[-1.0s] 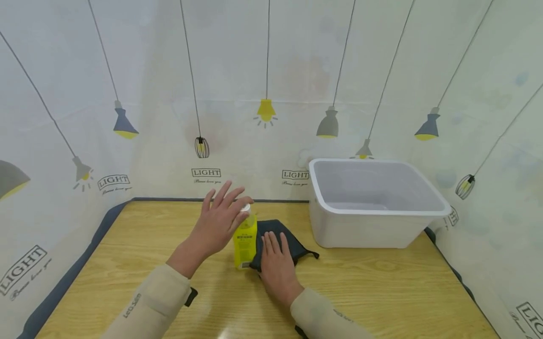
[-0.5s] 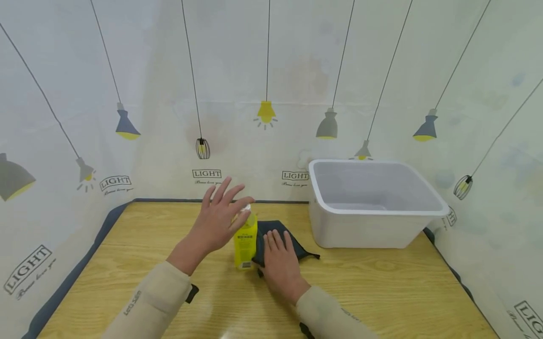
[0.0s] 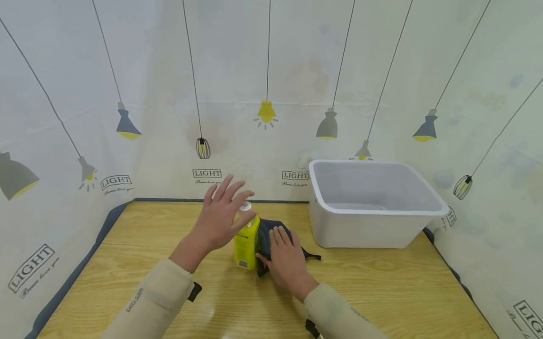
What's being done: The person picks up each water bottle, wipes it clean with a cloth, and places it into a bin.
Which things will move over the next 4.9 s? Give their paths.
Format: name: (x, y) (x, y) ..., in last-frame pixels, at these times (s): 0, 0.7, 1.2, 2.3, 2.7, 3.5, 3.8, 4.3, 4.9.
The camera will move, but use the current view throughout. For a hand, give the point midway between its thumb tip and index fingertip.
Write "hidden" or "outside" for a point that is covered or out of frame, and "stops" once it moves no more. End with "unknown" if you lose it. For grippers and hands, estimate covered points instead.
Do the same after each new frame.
dark cloth with pink inner side: (274, 241) (267, 240) (263, 239) (256, 226) (260, 228) (280, 241) (280, 241) (262, 239) (255, 229)

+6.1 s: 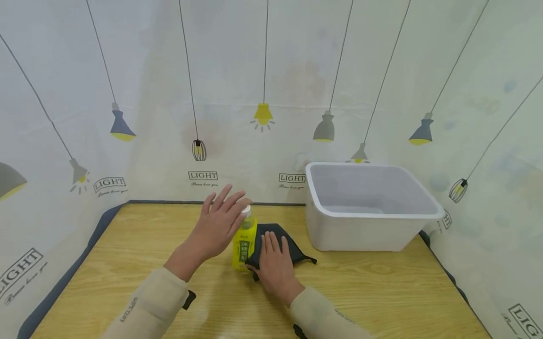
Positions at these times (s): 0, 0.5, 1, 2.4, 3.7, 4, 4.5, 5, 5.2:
dark cloth with pink inner side: (276, 243) (277, 244) (261, 244) hidden (275, 243) (276, 242) (276, 243) (277, 249) (278, 250)
right hand: (257, 246) (257, 247) (257, 233) unknown

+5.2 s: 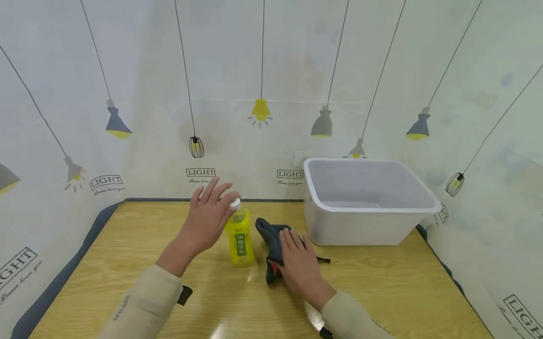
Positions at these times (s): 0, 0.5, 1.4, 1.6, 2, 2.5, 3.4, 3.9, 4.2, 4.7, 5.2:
yellow bottle with white cap: (240, 235) (216, 222) (208, 223) (209, 223) (208, 224) (211, 224) (243, 200) (275, 179) (292, 164) (326, 158) (332, 177)
dark cloth with pink inner side: (277, 246) (271, 253) (265, 254) (264, 255) (261, 255) (265, 256) (280, 258) stops
left hand: (240, 201) (214, 191) (204, 192) (205, 192) (205, 193) (209, 192) (241, 170) (272, 148) (288, 134) (319, 131) (328, 150)
right hand: (279, 245) (256, 255) unknown

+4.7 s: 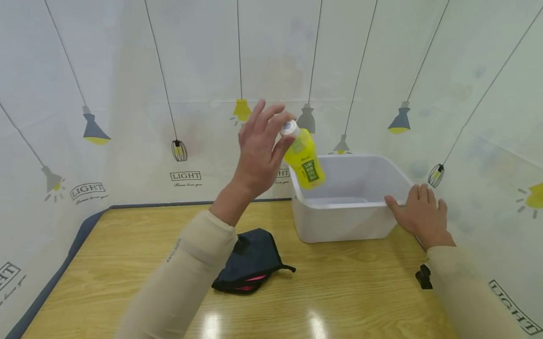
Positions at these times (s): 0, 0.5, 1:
yellow bottle with white cap: (303, 157) (311, 176) (311, 187)
left hand: (295, 130) (307, 148) (312, 164)

